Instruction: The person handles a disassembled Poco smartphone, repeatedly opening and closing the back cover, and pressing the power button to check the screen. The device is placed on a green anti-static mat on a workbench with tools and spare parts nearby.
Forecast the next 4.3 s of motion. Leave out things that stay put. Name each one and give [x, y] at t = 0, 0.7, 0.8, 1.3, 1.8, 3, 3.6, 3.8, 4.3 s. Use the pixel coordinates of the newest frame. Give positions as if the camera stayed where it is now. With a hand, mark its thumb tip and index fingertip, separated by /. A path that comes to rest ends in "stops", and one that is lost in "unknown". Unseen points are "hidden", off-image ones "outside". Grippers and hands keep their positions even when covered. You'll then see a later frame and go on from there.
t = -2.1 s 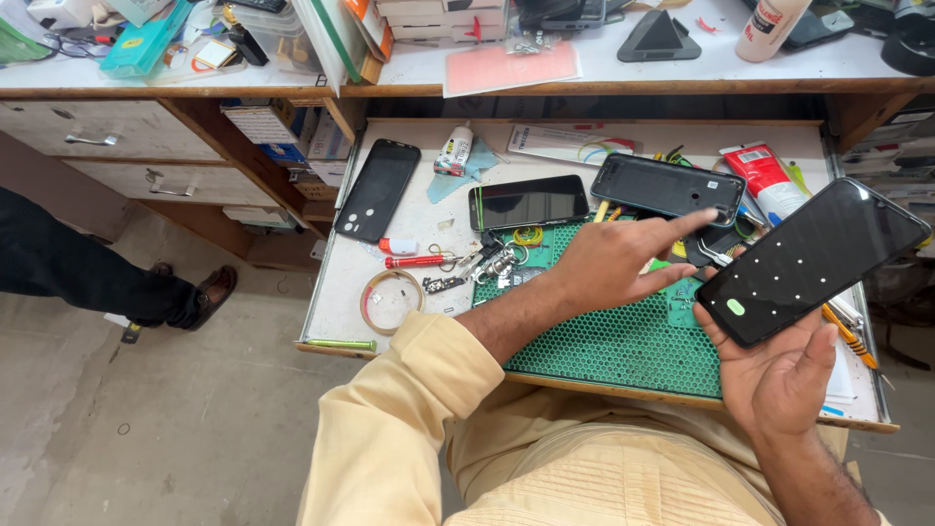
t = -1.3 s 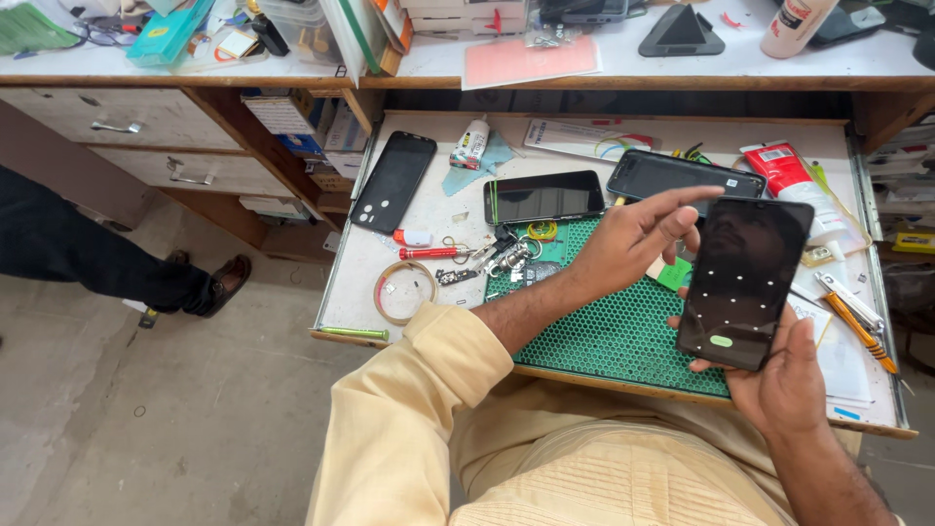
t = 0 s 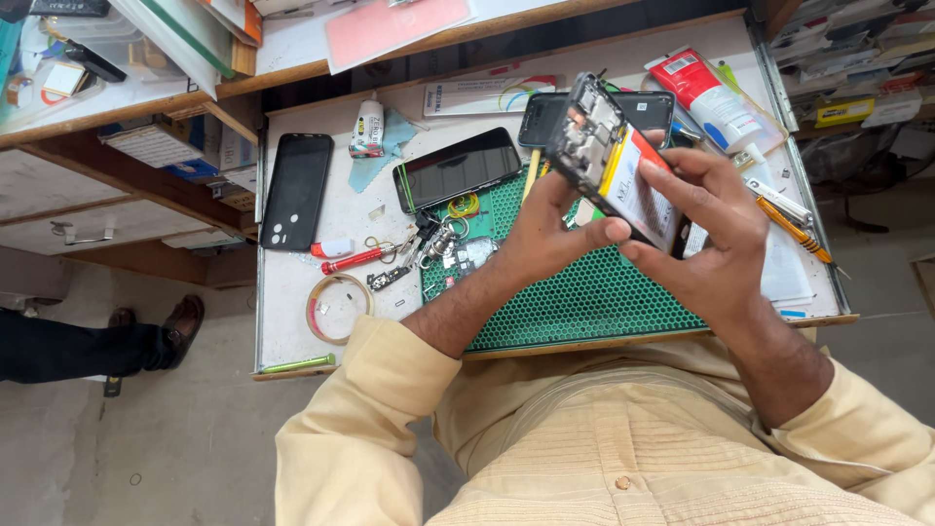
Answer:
black smartphone with exposed battery: [621, 168] [602, 178] [606, 182] [611, 199] [619, 197] [650, 241] [652, 230] [641, 191] [633, 175]
left hand: [623, 235]/[625, 156] [543, 167]/[644, 171] [540, 177]/[645, 172] [538, 219]/[647, 192] [550, 219]/[655, 178] [613, 258]/[643, 204] [624, 246]/[641, 207] [625, 212]/[631, 190] [635, 211]/[633, 199]
right hand: [620, 244]/[651, 164] [603, 294]/[621, 219] [606, 298]/[624, 227] [610, 312]/[628, 250] [615, 308]/[634, 247] [683, 341]/[705, 277] [700, 312]/[722, 258] [694, 285]/[717, 225] [644, 244]/[662, 176]

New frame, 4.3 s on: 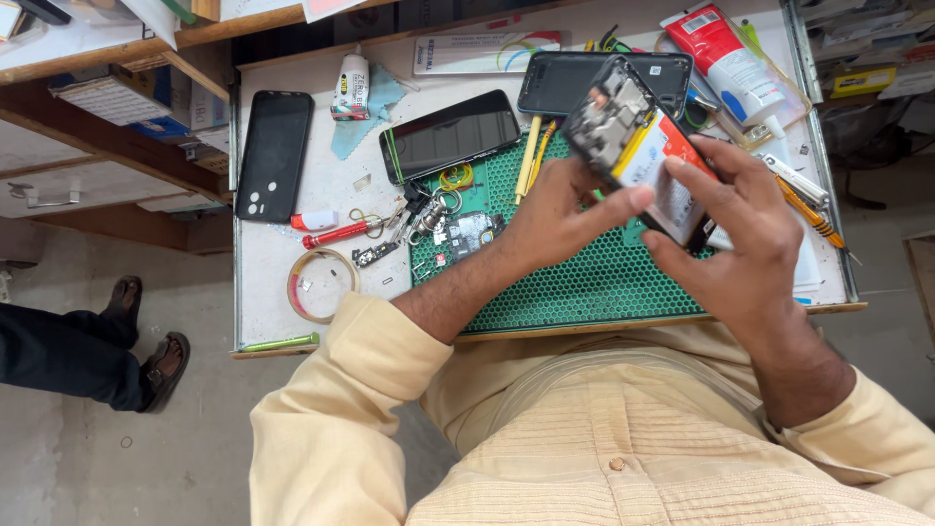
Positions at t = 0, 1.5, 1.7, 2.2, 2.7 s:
black smartphone with exposed battery: [643, 158] [641, 185] [638, 192] [638, 200] [634, 205]
left hand: [642, 198]/[640, 183] [557, 121]/[580, 120] [555, 131]/[576, 128] [557, 138]/[578, 134] [556, 145]/[577, 142]
right hand: [649, 235]/[676, 161] [730, 201]/[623, 202] [727, 209]/[619, 213] [721, 218]/[617, 215] [716, 223]/[614, 220]

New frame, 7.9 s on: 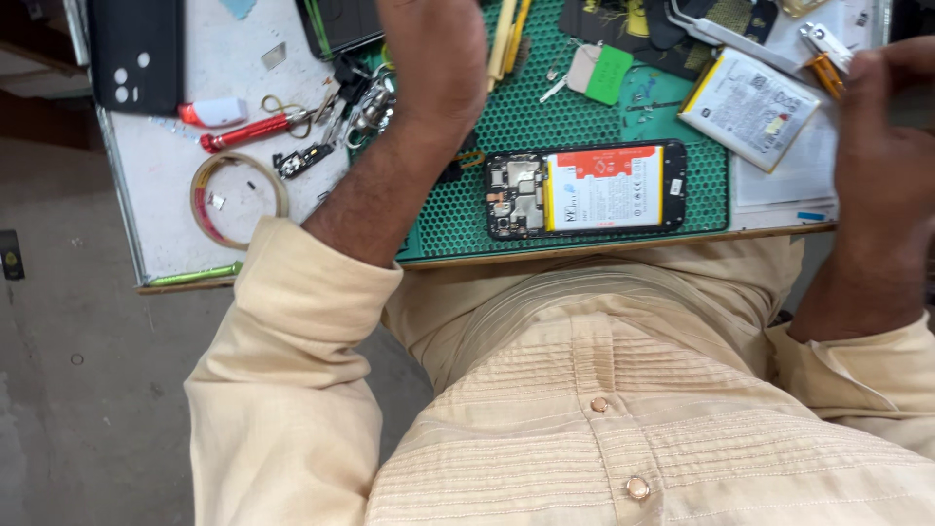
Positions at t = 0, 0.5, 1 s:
left hand: outside/[466, 2] outside/[435, 1] outside
right hand: [862, 99]/[863, 95] [753, 131]/[777, 109] [731, 171]/[772, 112]

